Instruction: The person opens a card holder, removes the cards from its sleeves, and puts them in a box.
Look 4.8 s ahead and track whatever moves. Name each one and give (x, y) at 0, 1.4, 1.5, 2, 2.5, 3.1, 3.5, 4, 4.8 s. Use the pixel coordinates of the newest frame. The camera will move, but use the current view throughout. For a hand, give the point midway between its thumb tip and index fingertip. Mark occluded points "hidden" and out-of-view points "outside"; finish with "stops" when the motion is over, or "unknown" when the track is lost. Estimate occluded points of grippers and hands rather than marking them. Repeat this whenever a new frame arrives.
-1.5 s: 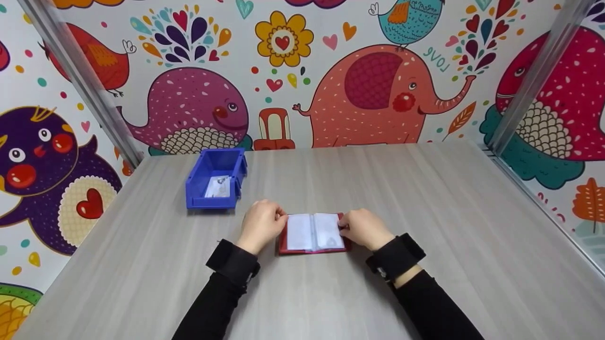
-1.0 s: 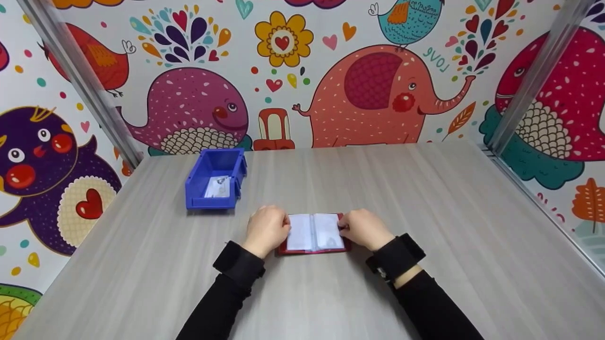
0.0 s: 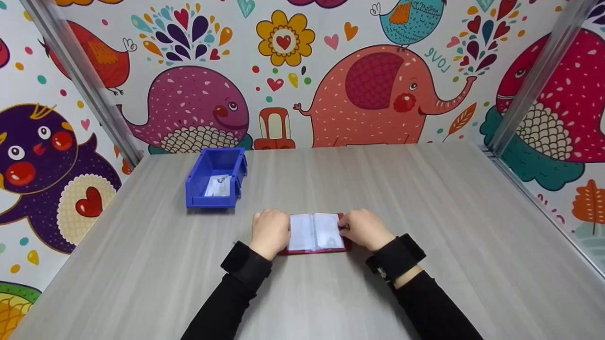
right hand: (343, 237) (337, 224) (337, 224) (337, 223) (339, 228) (340, 234) (340, 236) stops

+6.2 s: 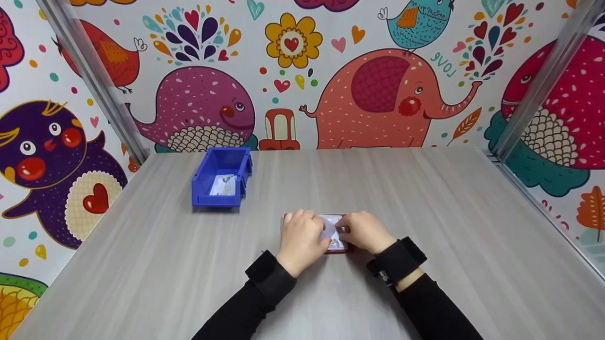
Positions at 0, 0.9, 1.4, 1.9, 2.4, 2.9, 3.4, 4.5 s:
left hand: (322, 241) (300, 232) (292, 232) (289, 235) stops

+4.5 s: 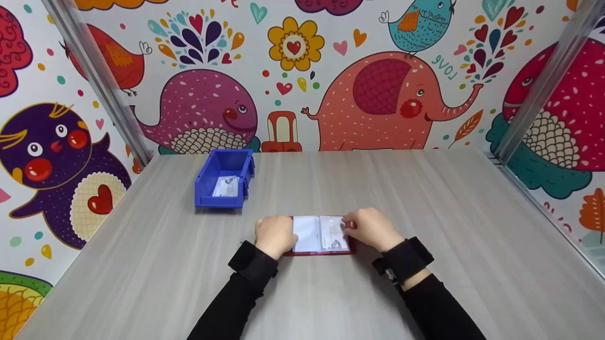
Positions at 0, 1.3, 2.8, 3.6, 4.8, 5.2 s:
left hand: (290, 240) (290, 240) (312, 243) (314, 244) (322, 244) (320, 244)

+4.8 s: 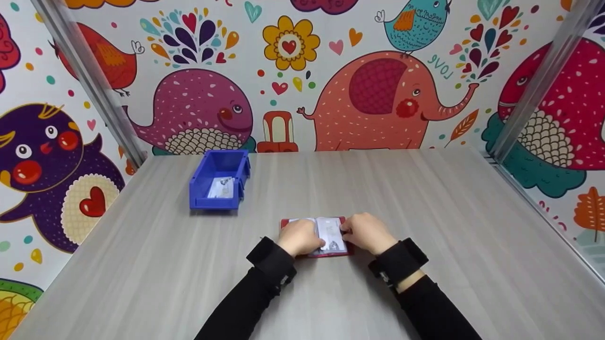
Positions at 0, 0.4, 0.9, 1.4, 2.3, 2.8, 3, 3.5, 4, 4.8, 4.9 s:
white printed card: (329, 235) (327, 235) (321, 234) (315, 233) (281, 208) (254, 189) (241, 183) (220, 177) (215, 177) (223, 185) (223, 185)
left hand: (318, 246) (317, 245) (308, 246) (298, 244) (259, 220) (236, 206) (226, 200) (208, 194) (205, 196) (212, 195) (212, 196)

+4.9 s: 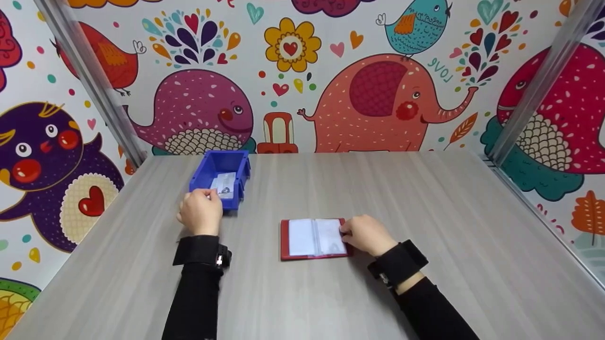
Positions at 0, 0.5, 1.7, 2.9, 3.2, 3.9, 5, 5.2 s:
left hand: (212, 196) (220, 196) (274, 217) (291, 243) stops
right hand: (346, 243) (346, 243) (347, 242) (344, 242) (346, 241) (339, 230) stops

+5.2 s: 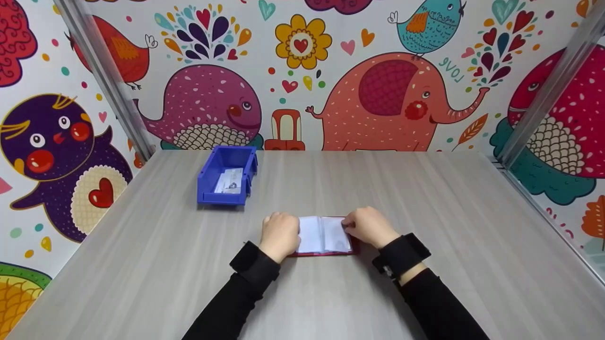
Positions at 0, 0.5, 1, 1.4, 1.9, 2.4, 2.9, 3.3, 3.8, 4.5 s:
left hand: (295, 240) (295, 240) (295, 241) (295, 241) (321, 237) (332, 245) (331, 248) (329, 245) (320, 241) (301, 235)
right hand: (346, 232) (345, 236) stops

